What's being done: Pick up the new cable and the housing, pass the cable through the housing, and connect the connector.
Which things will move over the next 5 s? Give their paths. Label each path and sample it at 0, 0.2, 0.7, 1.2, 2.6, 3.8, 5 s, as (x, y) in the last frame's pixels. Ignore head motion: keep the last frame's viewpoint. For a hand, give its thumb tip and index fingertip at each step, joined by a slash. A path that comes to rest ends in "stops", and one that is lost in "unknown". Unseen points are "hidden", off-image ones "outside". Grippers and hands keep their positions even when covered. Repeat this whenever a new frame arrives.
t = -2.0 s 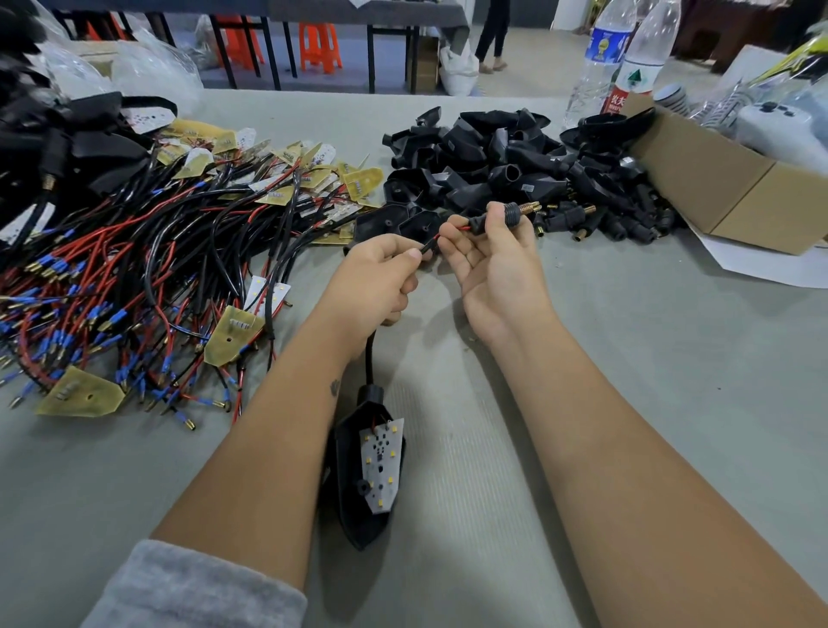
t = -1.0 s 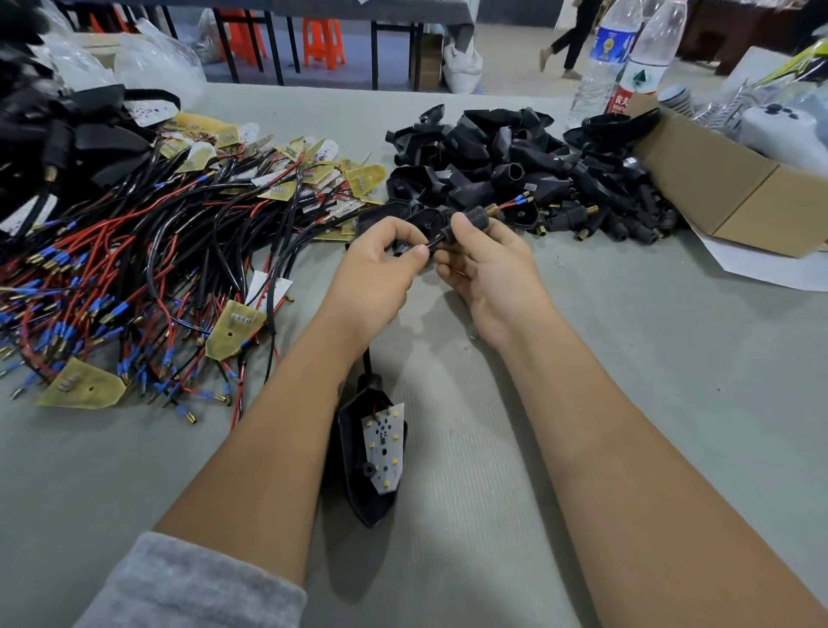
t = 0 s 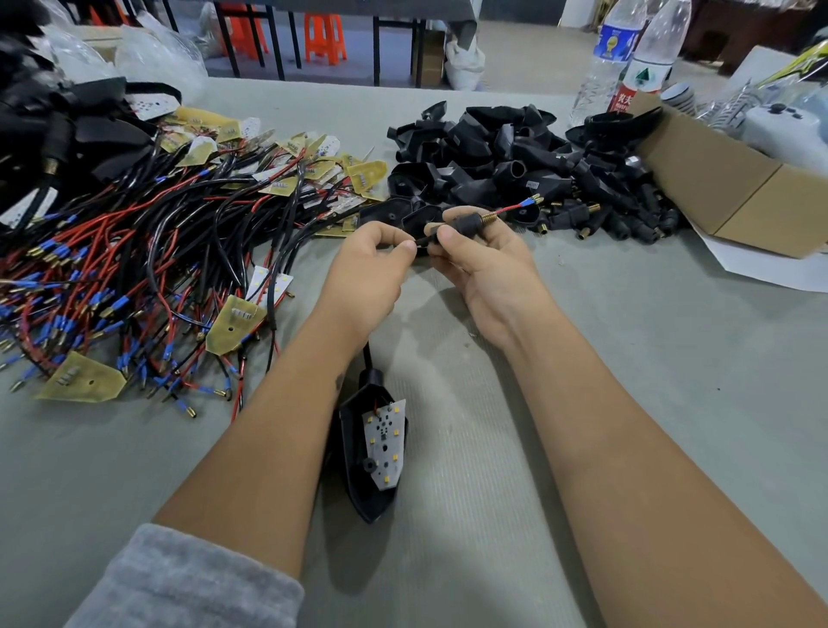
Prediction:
black lamp housing: (370, 448) (371, 448) (378, 440) (377, 443) (359, 389) (374, 338) (392, 240)
cable with LED board: (366, 352) (366, 352) (371, 356) (374, 356) (459, 228) (475, 193) (514, 228)
black connector stem: (463, 227) (460, 230) (457, 226) (426, 242) (433, 250) (434, 240) (440, 224)
left hand: (406, 241)/(410, 246) (405, 239)/(409, 245) (417, 234)/(422, 241) (397, 215)/(414, 222) (432, 239)/(432, 282) (426, 245)/(443, 269) (423, 262)/(409, 215)
right hand: (437, 234)/(445, 220) (437, 241)/(442, 219) (430, 221)/(425, 240) (444, 214)/(424, 232) (472, 213)/(455, 217) (445, 213)/(433, 221) (426, 230)/(424, 261)

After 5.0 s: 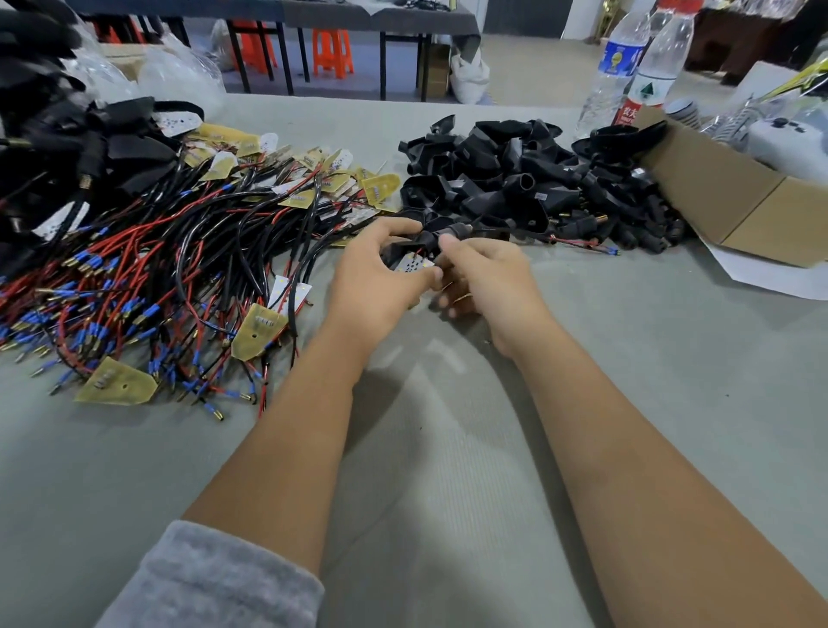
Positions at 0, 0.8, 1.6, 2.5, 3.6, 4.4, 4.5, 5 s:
black lamp housing: (406, 250) (417, 246) (395, 237) (406, 254) (406, 242) (352, 234) (340, 233) (336, 234)
cable with LED board: (524, 238) (528, 244) (534, 266) (537, 282) (548, 297) (462, 273) (462, 272) (472, 261)
black connector stem: (453, 234) hidden hidden hidden hidden (423, 257) (419, 253) (415, 246)
left hand: (436, 271)/(423, 226) (440, 261)/(438, 222) (401, 242)/(400, 204) (392, 265)/(388, 250) (408, 250)/(414, 237) (333, 223)/(328, 218) (318, 225)/(315, 221) (316, 226)/(324, 233)
right hand: (439, 240)/(437, 270) (454, 235)/(450, 264) (413, 260)/(420, 243) (407, 275)/(419, 256) (419, 265)/(428, 270) (452, 278)/(438, 253) (454, 273)/(441, 262) (451, 252)/(445, 263)

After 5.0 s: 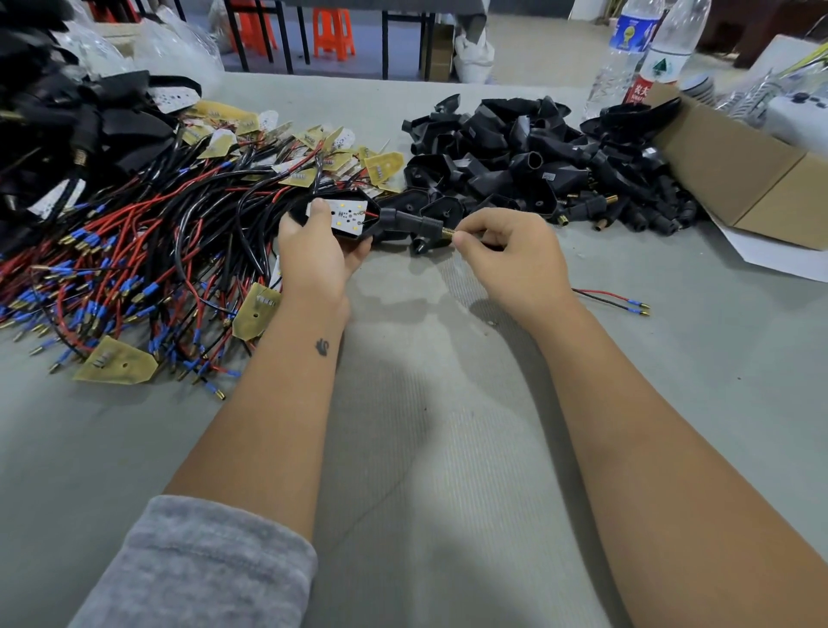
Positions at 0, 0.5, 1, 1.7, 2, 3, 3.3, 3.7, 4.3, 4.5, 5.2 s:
black lamp housing: (339, 215) (335, 192) (295, 76) (203, 145) stops
cable with LED board: (479, 241) (473, 238) (396, 205) hidden hidden hidden hidden hidden hidden hidden hidden
black connector stem: (419, 227) (416, 218) (350, 150) (200, 166) (138, 173) stops
cable with LED board: hidden hidden hidden hidden (302, 309) (508, 227) (495, 231) (513, 216) (518, 207) (528, 211) (527, 214)
black lamp housing: hidden hidden hidden (443, 216) (443, 216) (443, 216) (443, 216) (443, 216) (443, 216) (440, 214) (443, 240)
left hand: (319, 204)/(327, 212) (336, 184)/(383, 203) (363, 164)/(364, 151) (121, 161)/(110, 124) (309, 223)/(305, 231) (491, 250)/(495, 263) (475, 244)/(482, 249) (450, 243)/(465, 255) (463, 241)/(471, 245) (435, 220)/(446, 214) (444, 250)/(439, 237)
right hand: (457, 232)/(451, 243) (451, 228)/(446, 236) (368, 184)/(355, 200) (285, 269)/(265, 272) (384, 263)/(365, 271) (543, 196)/(547, 212) (521, 196)/(518, 204) (573, 198)/(559, 196) (496, 201)/(480, 217) (511, 202)/(492, 216) (486, 206)/(470, 225)

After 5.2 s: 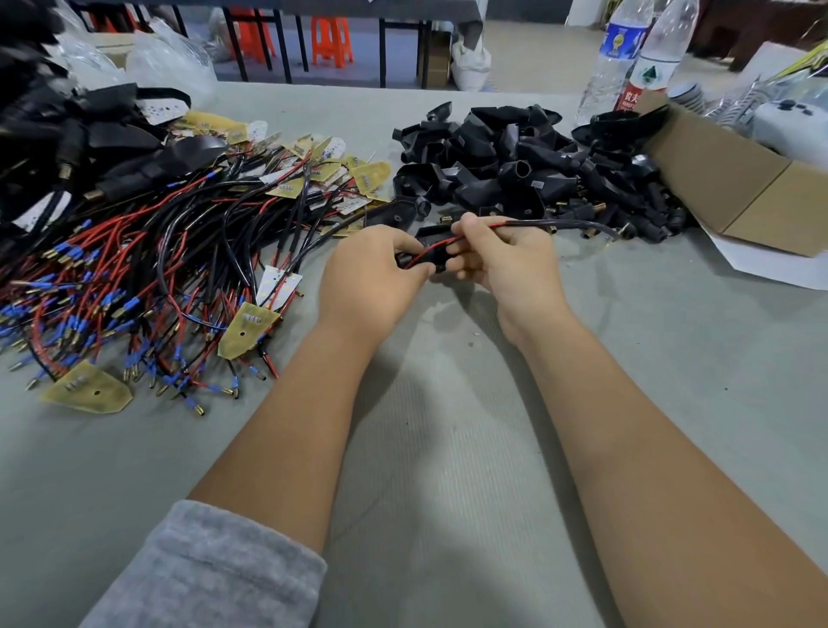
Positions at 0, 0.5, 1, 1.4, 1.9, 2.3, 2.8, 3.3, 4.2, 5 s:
cable with LED board: (511, 223) (541, 218) (532, 227) (504, 230) (528, 235) (511, 238) (435, 227) (394, 216) (339, 209) (305, 215)
black lamp housing: (430, 249) (429, 248) (422, 245) (416, 233) (442, 223) (426, 237) (415, 225) (416, 220) (414, 206) (371, 196)
left hand: (429, 259)/(425, 246) (415, 263)/(416, 248) (409, 253)/(407, 226) (417, 242)/(416, 214) (429, 239)/(410, 188) (400, 211)/(435, 212) (366, 202)/(403, 205) (350, 200)/(389, 194) (346, 193)/(386, 191) (295, 198)/(337, 188)
right hand: (470, 215)/(454, 235) (496, 216)/(488, 220) (471, 223)/(471, 220) (482, 220)/(468, 217) (455, 229)/(451, 225) (434, 231)/(432, 224) (456, 217)/(444, 222) (486, 204)/(472, 206) (440, 220)/(457, 255) (455, 223)/(451, 223)

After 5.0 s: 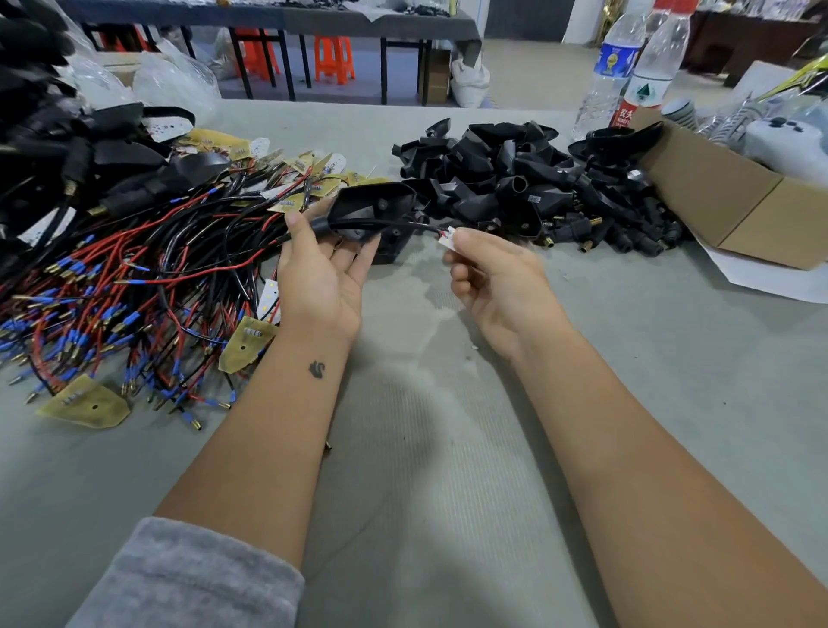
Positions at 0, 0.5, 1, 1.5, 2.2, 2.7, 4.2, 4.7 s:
cable with LED board: (304, 230) (320, 227) (340, 221) (336, 216) (329, 209) (317, 198) (376, 267) (363, 319)
black lamp housing: (370, 211) (408, 239) (430, 251) (433, 250) (430, 250) (407, 267) (475, 380) (472, 376)
left hand: (295, 214)/(336, 204) (361, 213)/(392, 221) (389, 219)/(420, 228) (381, 212)/(416, 220) (372, 212)/(408, 222) (354, 205)/(394, 227) (309, 225)/(335, 222) (319, 234)/(341, 223)
right hand: (452, 238)/(448, 238) (450, 252)/(438, 237) (441, 249)/(451, 248) (437, 247)/(438, 240) (435, 247)/(433, 245) (398, 260)/(412, 275) (398, 287)/(402, 304) (408, 282)/(404, 300)

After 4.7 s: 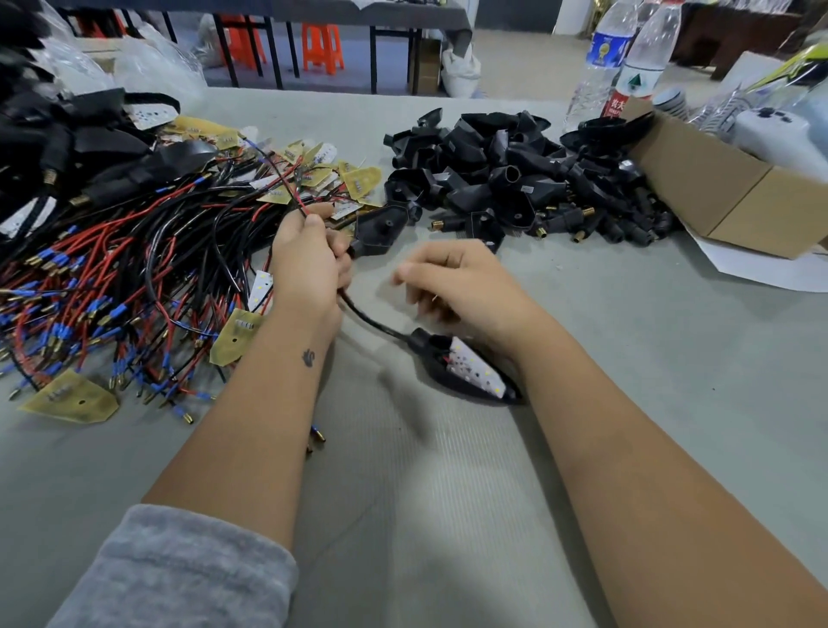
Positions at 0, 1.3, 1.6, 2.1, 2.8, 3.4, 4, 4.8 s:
cable with LED board: (356, 311) (369, 359) (364, 361) (359, 360) (356, 363) (354, 366) (353, 367) (360, 371)
black lamp housing: (466, 366) (462, 395) (452, 408) (457, 416) (458, 415) (460, 413) (460, 413) (467, 420)
black connector stem: hidden (492, 225) (442, 258) (456, 241) (457, 245) (442, 226) (448, 226) (440, 235)
left hand: (311, 224)/(333, 213) (409, 239)/(418, 245) (410, 253)/(419, 250) (378, 235)/(384, 233) (403, 229)/(408, 252) (398, 222)/(402, 235) (395, 217)/(399, 232) (402, 221)/(413, 242)
right hand: (401, 272)/(398, 290) (499, 214)/(497, 204) (431, 231)/(429, 217) (421, 249)/(423, 236) (456, 236)/(437, 231) (439, 223)/(443, 223) (449, 211)/(439, 225) (433, 221)/(422, 230)

